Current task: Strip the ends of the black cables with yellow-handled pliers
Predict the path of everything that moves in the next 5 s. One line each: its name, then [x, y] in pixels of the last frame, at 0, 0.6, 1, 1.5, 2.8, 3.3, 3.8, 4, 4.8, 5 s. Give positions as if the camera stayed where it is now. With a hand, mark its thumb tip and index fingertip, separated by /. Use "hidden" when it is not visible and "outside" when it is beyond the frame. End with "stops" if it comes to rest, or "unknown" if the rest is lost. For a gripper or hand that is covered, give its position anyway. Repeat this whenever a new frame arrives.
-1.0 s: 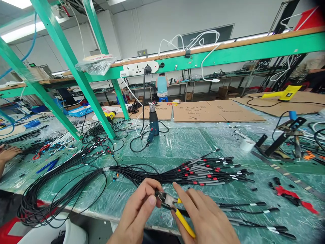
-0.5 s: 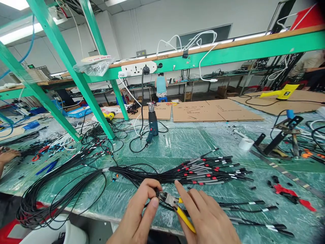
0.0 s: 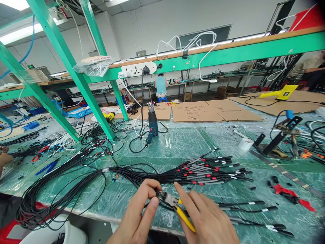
yellow-handled pliers: [178, 209] [175, 214] [174, 213] [172, 215] hidden hidden [172, 211] [171, 208] [168, 206] [169, 206]
black cable with gray sleeve: [157, 193] [155, 199] [155, 200] [154, 202] [152, 200] [153, 193] [151, 192] stops
left hand: [154, 198]/[158, 207] [153, 195]/[155, 207] [152, 195]/[152, 208] [152, 198]/[147, 209] [150, 200]/[144, 206] [151, 191]/[155, 192] [156, 194]/[162, 190] [157, 196]/[164, 194] [156, 193]/[163, 192] [155, 193]/[163, 190]
right hand: [186, 210]/[176, 185] [176, 220]/[167, 200] [182, 217]/[169, 192] [176, 218]/[167, 195] unknown

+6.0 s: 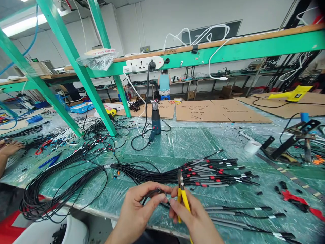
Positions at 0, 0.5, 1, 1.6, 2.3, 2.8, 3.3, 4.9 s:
yellow-handled pliers: [182, 195] [176, 186] [174, 177] [174, 180] [180, 191] [176, 201] [175, 209] [173, 215]
left hand: [165, 194]/[170, 191] [149, 195]/[156, 188] [151, 203]/[153, 218] [158, 201]/[167, 212] [155, 194]/[166, 201] [156, 194]/[165, 198] [156, 196]/[165, 202] [152, 197]/[161, 210]
right hand: [171, 196]/[171, 197] [164, 188]/[168, 189] [163, 183]/[164, 178] [164, 184]/[166, 188] [173, 191]/[172, 177] [176, 204]/[171, 186] [166, 219]/[162, 213] [168, 227]/[161, 232]

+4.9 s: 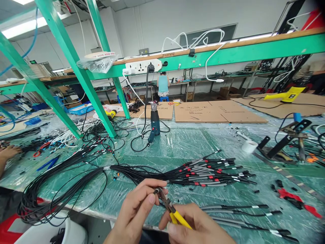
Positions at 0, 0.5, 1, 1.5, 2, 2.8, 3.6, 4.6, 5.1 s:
yellow-handled pliers: [173, 213] [172, 210] [171, 212] [172, 209] [171, 209] [173, 211] [172, 213] [171, 213] [168, 208]
black cable with gray sleeve: [156, 192] [158, 188] [158, 186] [158, 185] [157, 184] [158, 186] [156, 194] stops
left hand: [152, 195]/[161, 209] [157, 190]/[157, 204] [153, 189]/[160, 200] [154, 190]/[163, 195] [157, 191]/[149, 214] [161, 198]/[166, 210] [157, 195]/[165, 201] [156, 197]/[162, 188] [157, 196]/[163, 187]
right hand: [168, 224]/[162, 230] [165, 216]/[166, 216] [162, 222]/[161, 219] [165, 221]/[167, 222] [171, 214]/[166, 198] [169, 217]/[165, 209] [163, 223]/[164, 225] [162, 221]/[160, 231] [171, 212]/[164, 195]

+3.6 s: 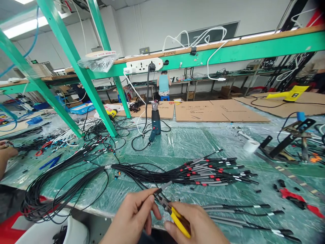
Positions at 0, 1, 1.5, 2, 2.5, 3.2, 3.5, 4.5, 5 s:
yellow-handled pliers: [173, 212] [172, 212] [169, 206] [170, 207] [170, 211] [165, 208] [166, 206] [169, 208] [167, 205]
left hand: [159, 194]/[166, 199] [157, 196]/[163, 187] [158, 195]/[164, 186] [158, 194]/[163, 186] [156, 196]/[162, 188] [155, 193]/[159, 189] [157, 192]/[160, 192] [161, 193]/[164, 189] [159, 191]/[161, 188]
right hand: [164, 221]/[166, 224] [164, 220]/[161, 229] [172, 211]/[165, 194] [168, 213]/[165, 204] [161, 219]/[159, 223] [168, 215]/[162, 197] [171, 213]/[164, 193] [166, 216]/[167, 219] [170, 211]/[165, 194]

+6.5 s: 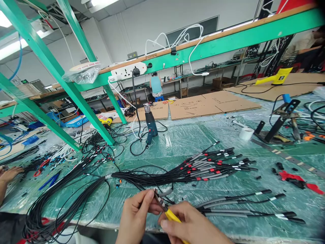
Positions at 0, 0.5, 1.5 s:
yellow-handled pliers: [169, 213] [167, 207] [167, 205]
left hand: [157, 192]/[162, 198] [151, 186]/[156, 192] [153, 190]/[159, 196]
right hand: [159, 221]/[167, 234] [170, 211]/[165, 201] [172, 212]/[165, 201]

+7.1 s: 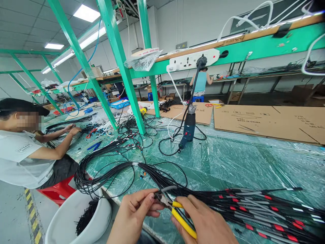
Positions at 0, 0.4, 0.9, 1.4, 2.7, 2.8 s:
black cable with gray sleeve: [157, 195] [158, 195] [156, 192] [154, 190] [154, 186] [153, 186]
left hand: [159, 193]/[162, 190] [160, 195]/[163, 192] [159, 193]/[161, 189] [151, 192]/[157, 181] [154, 192]/[154, 176] [153, 192]/[154, 176]
right hand: [181, 217]/[175, 203] [189, 216]/[178, 192] [173, 218]/[174, 222] unknown

